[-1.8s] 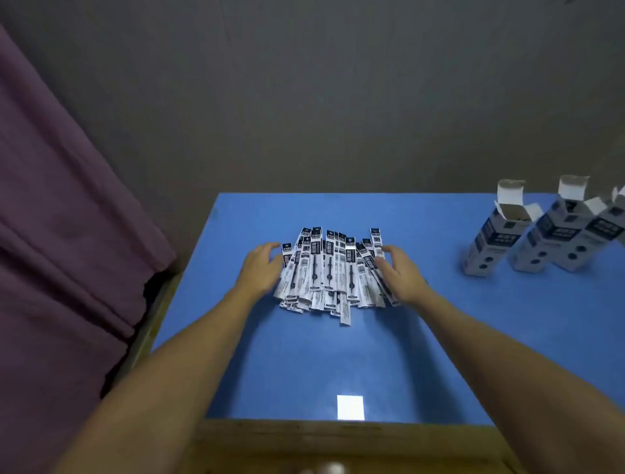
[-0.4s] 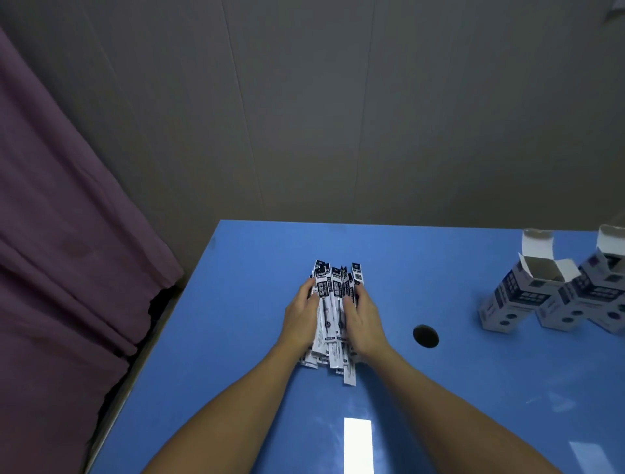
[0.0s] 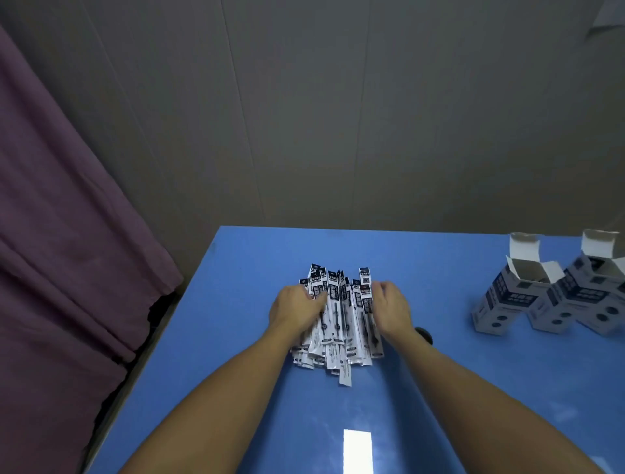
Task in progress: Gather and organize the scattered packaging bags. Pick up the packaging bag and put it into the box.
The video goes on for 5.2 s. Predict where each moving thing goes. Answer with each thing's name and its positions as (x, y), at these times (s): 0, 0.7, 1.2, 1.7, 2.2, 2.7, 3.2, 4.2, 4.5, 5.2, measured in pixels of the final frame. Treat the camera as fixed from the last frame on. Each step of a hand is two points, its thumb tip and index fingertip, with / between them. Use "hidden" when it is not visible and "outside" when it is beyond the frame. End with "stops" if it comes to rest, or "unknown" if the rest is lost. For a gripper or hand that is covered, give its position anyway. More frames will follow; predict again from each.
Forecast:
open white and navy carton: (510, 295) (510, 295) (510, 295) (510, 295) (510, 295) (507, 296) (524, 304) (597, 301) (604, 310) (610, 325)
few slim black-and-white packaging bags: hidden (311, 292) (312, 271) (377, 255) (433, 253) (442, 274) (456, 286) outside outside outside
left hand: (323, 292)/(309, 310) (319, 303)/(309, 304) (321, 274)/(313, 280) (381, 258)/(377, 258) (438, 258)/(429, 254) (448, 279)/(442, 278) (460, 296)/(461, 292) outside outside outside
right hand: (375, 281)/(372, 291) (387, 273)/(386, 289) (387, 277)/(386, 294) (464, 334)/(472, 332) (535, 343)/(547, 332) (507, 320)/(521, 287) (521, 324)/(530, 301) (590, 321)/(607, 290) (602, 331)/(604, 297) (607, 345)/(605, 311)

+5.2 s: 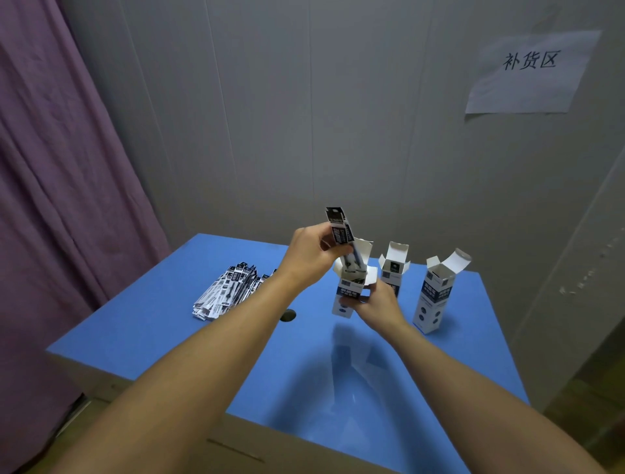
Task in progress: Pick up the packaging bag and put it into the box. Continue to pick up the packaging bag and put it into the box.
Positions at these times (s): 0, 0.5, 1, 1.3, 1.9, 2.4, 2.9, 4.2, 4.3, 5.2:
few slim black-and-white packaging bags: (344, 237) (346, 255) (345, 269) hidden hidden hidden hidden hidden hidden hidden
left hand: (347, 249)/(346, 240) (354, 267)/(349, 262) (354, 281)/(347, 270) (338, 279)/(326, 258) (251, 317)/(248, 306) (165, 354)/(163, 339) (136, 341)/(135, 328) (230, 289)/(215, 280) (226, 292)/(215, 283) (209, 284)/(209, 285)
right hand: (343, 299)/(348, 279) (341, 299)/(347, 277) (343, 308)/(349, 286) (341, 307)/(349, 289) (362, 342)/(361, 340) (279, 330)/(281, 322) (236, 319)/(237, 316) (258, 277)/(262, 271) stops

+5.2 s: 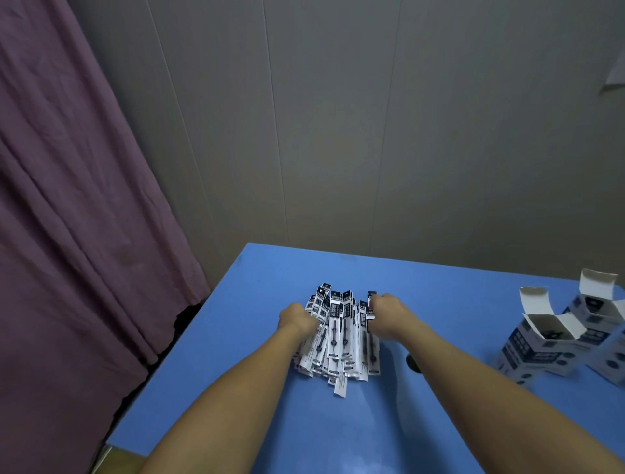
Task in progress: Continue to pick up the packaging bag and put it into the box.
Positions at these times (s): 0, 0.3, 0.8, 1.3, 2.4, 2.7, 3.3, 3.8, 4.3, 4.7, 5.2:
open white and navy carton: (532, 348) (532, 348) (532, 348) (532, 348) (532, 348) (532, 348) (532, 348) (532, 348) (532, 348) (535, 353) (566, 361)
few slim black-and-white packaging bags: hidden hidden (307, 317) (296, 305) (366, 342) (416, 367) (456, 394) (467, 377) (486, 370) (511, 349) (564, 292)
left hand: (308, 325)/(308, 326) (308, 320)/(304, 321) (310, 328)/(301, 325) (296, 314)/(290, 310) (371, 347)/(373, 354) (434, 344)/(427, 378) (459, 381)/(467, 402) (468, 373)/(474, 379) (485, 370)/(490, 373) (512, 346)/(516, 348) (569, 298)/(570, 295)
right hand: (378, 318)/(375, 311) (378, 317)/(376, 311) (377, 314)/(372, 307) (374, 314)/(370, 307) (484, 439)/(486, 439) outside outside outside/(607, 412) (560, 390)/(550, 349) (545, 374)/(532, 331) (562, 378)/(554, 344)

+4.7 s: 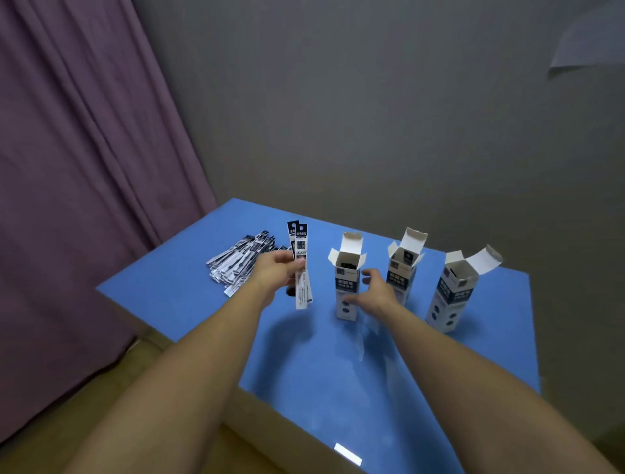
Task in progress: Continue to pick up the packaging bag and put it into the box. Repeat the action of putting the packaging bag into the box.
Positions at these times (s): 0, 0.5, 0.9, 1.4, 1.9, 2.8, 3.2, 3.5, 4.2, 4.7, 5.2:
open white and navy carton: (348, 284) (345, 284) (344, 275) (339, 274) (340, 283) (334, 262) (330, 264) stops
few slim black-and-white packaging bags: (300, 264) (295, 214) (330, 222) (344, 232) (338, 238) hidden hidden hidden hidden hidden hidden
left hand: (302, 263)/(303, 264) (299, 219)/(300, 217) (336, 230)/(339, 219) (346, 245)/(338, 251) (347, 260)/(337, 251) (293, 273)/(296, 268) (270, 286)/(270, 280) (263, 288)/(262, 282) (184, 320)/(174, 305) (139, 294)/(134, 281) (177, 264)/(185, 255)
right hand: (344, 297)/(363, 273) (339, 295)/(349, 274) (338, 284)/(345, 259) (335, 277)/(341, 255) (335, 288)/(344, 271) (327, 263)/(341, 251) (326, 274)/(344, 264) (342, 303)/(346, 300) (269, 301)/(272, 289) (217, 283)/(224, 268) (223, 261)/(230, 249)

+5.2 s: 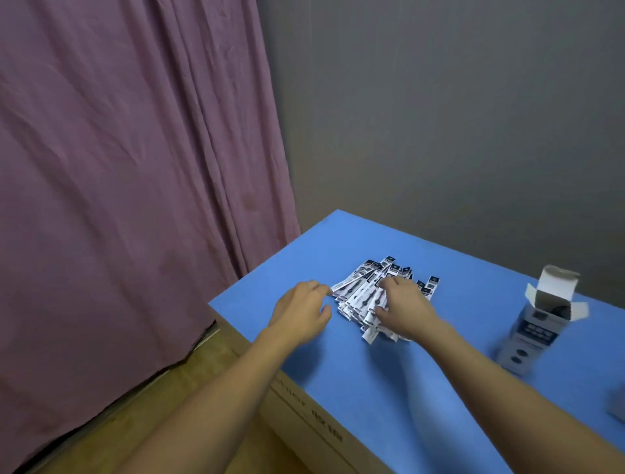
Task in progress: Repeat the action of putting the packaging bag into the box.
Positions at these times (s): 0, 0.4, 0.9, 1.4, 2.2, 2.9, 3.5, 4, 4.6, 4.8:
few slim black-and-white packaging bags: hidden hidden hidden hidden (369, 274) (368, 276) (370, 275) (389, 268) (441, 287) (467, 291)
left hand: (326, 302)/(329, 290) (350, 287)/(353, 279) (372, 275)/(364, 276) (376, 290)/(368, 287) (356, 277)/(362, 276) (361, 279)/(360, 278) (362, 289)/(359, 281) (387, 277)/(383, 270) (443, 301)/(442, 295) (471, 306)/(469, 298)
right hand: (379, 304)/(383, 288) (380, 291)/(384, 274) (404, 278)/(409, 265) (415, 280)/(420, 268) (405, 276)/(411, 266) (404, 276)/(409, 267) (404, 274)/(409, 265) (417, 312)/(432, 302) (513, 372)/(542, 363) (536, 364)/(573, 358)

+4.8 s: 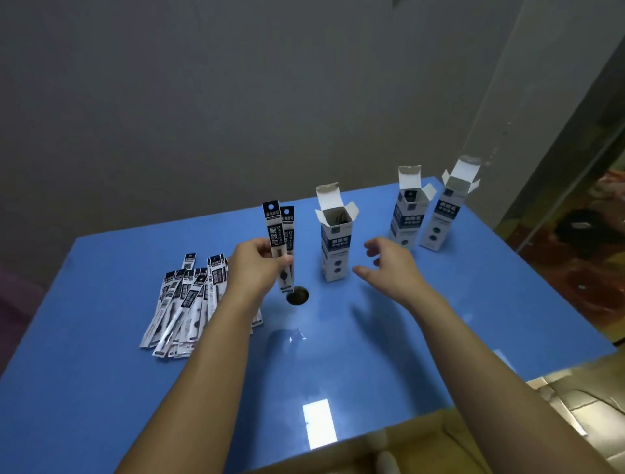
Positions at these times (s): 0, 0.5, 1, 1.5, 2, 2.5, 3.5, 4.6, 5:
open white and navy carton: (336, 242) (333, 242) (325, 228) (332, 225) (336, 223) (333, 231) (334, 250) stops
few slim black-and-white packaging bags: (281, 245) (277, 221) (283, 165) (327, 181) (347, 211) hidden hidden hidden hidden
left hand: (292, 257)/(286, 250) (292, 236)/(287, 227) (312, 189)/(309, 170) (342, 207)/(344, 181) (360, 217)/(347, 202) (364, 228)/(340, 202) (270, 282)/(257, 269) (19, 459)/(16, 438) (41, 402)/(44, 382)
right hand: (354, 267)/(367, 245) (331, 258)/(334, 229) (316, 248)/(327, 220) (317, 242)/(327, 212) (327, 239)/(331, 210) (331, 253)/(336, 224) (360, 289)/(363, 285) (141, 373)/(147, 344) (147, 345)/(153, 322)

